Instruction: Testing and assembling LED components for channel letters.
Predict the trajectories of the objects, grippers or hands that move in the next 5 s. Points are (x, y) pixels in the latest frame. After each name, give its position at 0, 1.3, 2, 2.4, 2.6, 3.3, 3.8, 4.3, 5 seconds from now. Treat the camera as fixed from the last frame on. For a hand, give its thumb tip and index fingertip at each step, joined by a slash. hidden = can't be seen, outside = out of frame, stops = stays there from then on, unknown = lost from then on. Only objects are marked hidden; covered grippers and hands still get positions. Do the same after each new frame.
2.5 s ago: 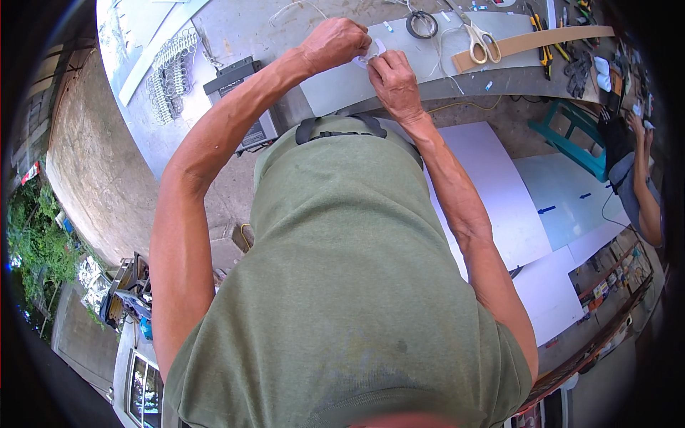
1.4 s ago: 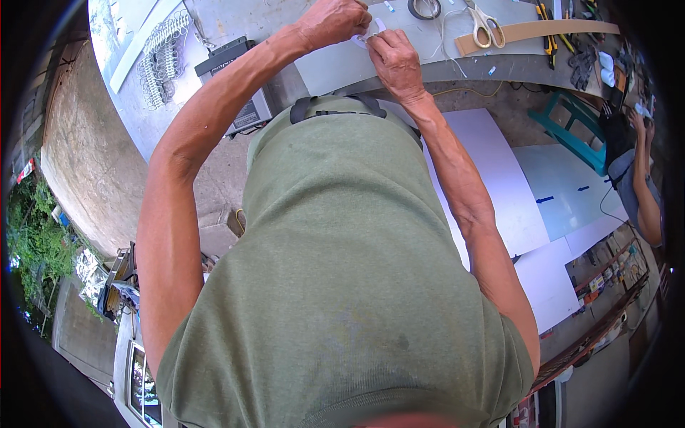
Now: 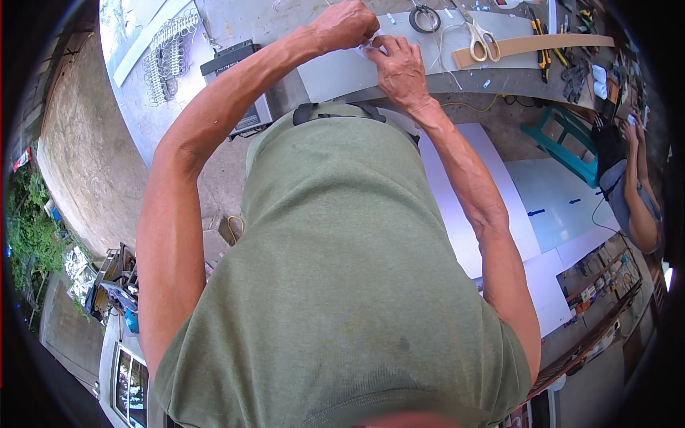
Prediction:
white e-shaped LED backing plate with wire: (369, 45) (365, 36) (364, 34) (365, 33) (365, 34) (362, 32) (357, 32) stops
left hand: (363, 36)/(363, 32) (357, 58)/(362, 43) (352, 49)/(357, 38) (356, 54)/(363, 45) (363, 57)/(362, 44) (378, 61)/(376, 46) (367, 54)/(363, 48) (364, 59)/(361, 50) (361, 58)/(357, 51)
right hand: (381, 57)/(368, 50) (401, 48)/(383, 32) (390, 49)/(389, 44) (383, 46)/(384, 45) (382, 45)/(384, 45) (386, 47)/(388, 49) (372, 47)/(372, 45) (367, 47)/(369, 48) (413, 44)/(409, 29)

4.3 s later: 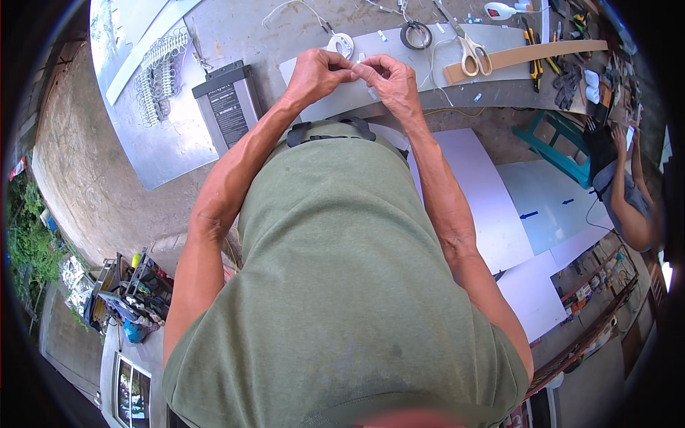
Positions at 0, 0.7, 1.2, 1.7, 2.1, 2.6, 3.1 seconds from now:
left hand: (355, 77)/(352, 68) (352, 76)/(348, 68) (344, 77)/(343, 72) (340, 77)/(338, 71) (332, 76)/(322, 56) (335, 72)/(327, 61) (332, 72)/(328, 64)
right hand: (358, 66)/(360, 66) (404, 61)/(400, 46) (361, 80)/(357, 69) (356, 76)/(353, 67) (353, 66)/(349, 59) stops

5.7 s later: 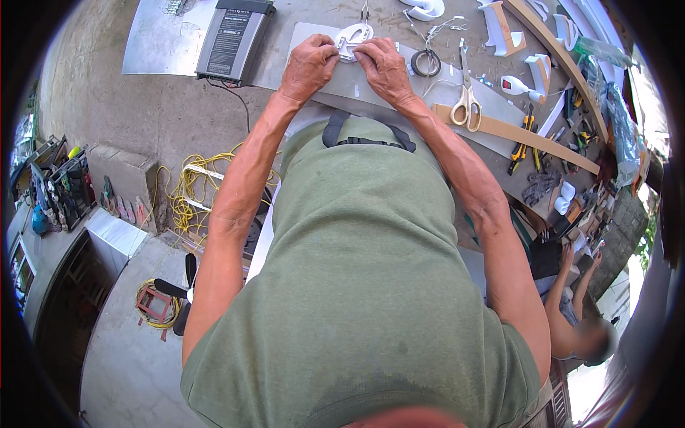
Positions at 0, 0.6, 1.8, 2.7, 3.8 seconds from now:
white e-shaped LED backing plate with wire: (352, 41) (352, 40) (356, 41) (382, 51) (382, 51)
left hand: (337, 57)/(337, 51) (337, 56)/(338, 50) (334, 66)/(338, 45) (373, 75)/(379, 61) (374, 70)/(379, 59)
right hand: (357, 56)/(357, 51) (353, 58)/(356, 51) (352, 67)/(351, 54) (378, 74)/(379, 68) (391, 75)/(377, 67)

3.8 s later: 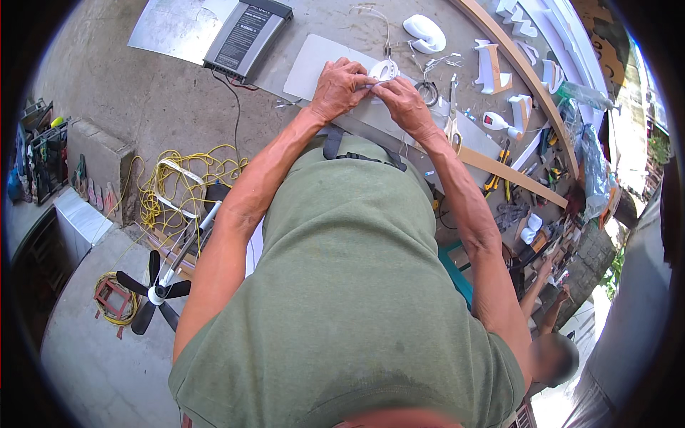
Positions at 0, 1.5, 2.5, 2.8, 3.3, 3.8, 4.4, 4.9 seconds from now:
white e-shaped LED backing plate with wire: (381, 75) (381, 77) (376, 81) (373, 81) (371, 86) (427, 57) (441, 25) (424, 38)
left hand: (369, 92)/(377, 82) (360, 80)/(363, 64) (367, 101)/(378, 66) (364, 99)/(366, 66) (364, 76)/(367, 80) (416, 42)/(423, 47) (395, 14)/outside (411, 35)/(407, 24)
right hand: (384, 99)/(373, 89) (392, 105)/(394, 85) (385, 89)/(382, 75) (390, 104)/(386, 97) (394, 90)/(378, 83) (450, 69)/(426, 58) (436, 43)/(451, 27) (418, 56)/(437, 37)

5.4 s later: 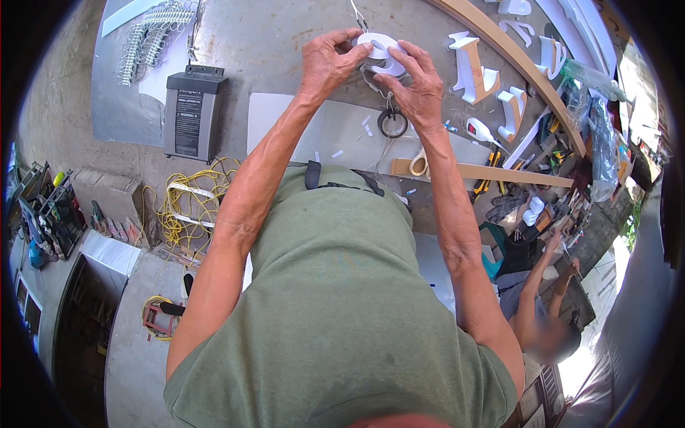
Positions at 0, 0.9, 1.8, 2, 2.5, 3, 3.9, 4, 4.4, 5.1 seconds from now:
white e-shaped LED backing plate with wire: (382, 53) (366, 104) (330, 172) (325, 178) (325, 170) (320, 169) hidden hidden hidden hidden
white e-shaped letter shell with tan face: (378, 60) (346, 116) (305, 195) (298, 196) (302, 194) (302, 197) (327, 182) (324, 178) (313, 141) (314, 130)
cream-handled scissors: (421, 159) (421, 159) (421, 159) (421, 159) (421, 159) (421, 159) (421, 159) (421, 159) (421, 159) (426, 137)
left hand: (370, 47)/(360, 33) (326, 104)/(360, 65) (334, 183)/(327, 135) (311, 174)/(314, 130) (298, 144)/(312, 119) (315, 164)/(314, 133) (319, 161)/(320, 130) (316, 156)/(319, 132) (308, 125)/(306, 113) (310, 123)/(299, 108)
right hand: (375, 78)/(390, 49) (372, 136)/(372, 94) (346, 206)/(339, 169) (339, 201)/(333, 175) (339, 192)/(335, 183) (339, 215)/(339, 189) (346, 184)/(342, 154) (343, 181)/(339, 153) (327, 143)/(322, 132) (419, 132)/(428, 120)

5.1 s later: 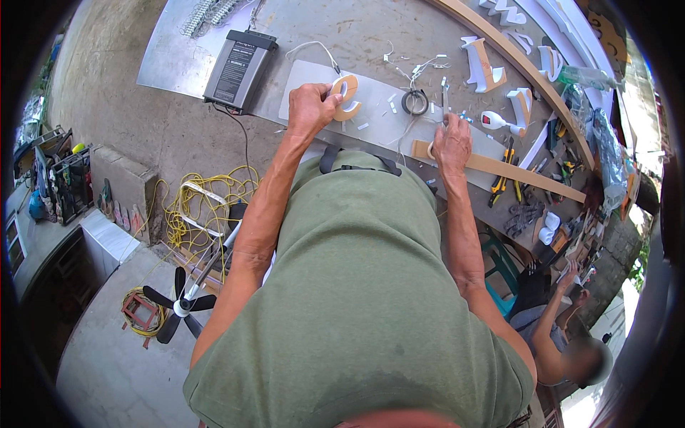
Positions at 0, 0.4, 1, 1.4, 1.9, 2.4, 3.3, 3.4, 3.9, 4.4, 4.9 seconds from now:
cream-handled scissors: (444, 126) (441, 129) (349, 113) (351, 114) (357, 113) stops
left hand: (341, 99)/(332, 88) (339, 97)/(332, 91) (341, 94)/(331, 92) (344, 94)/(334, 86) (313, 92)/(308, 85) (275, 78)/(271, 66) (349, 43)/(350, 38) (349, 43)/(349, 38) (350, 41)/(348, 40) (348, 43)/(346, 44) (350, 48)/(353, 45)
right hand: (437, 128)/(446, 117) (442, 120)/(451, 107) (343, 96)/(354, 80) (344, 96)/(356, 82) (353, 80)/(356, 69) (303, 56)/(298, 51) (352, 38)/(348, 36) (352, 39)/(349, 38) (363, 42)/(364, 48) (358, 45)/(355, 34) (356, 45)/(364, 44)

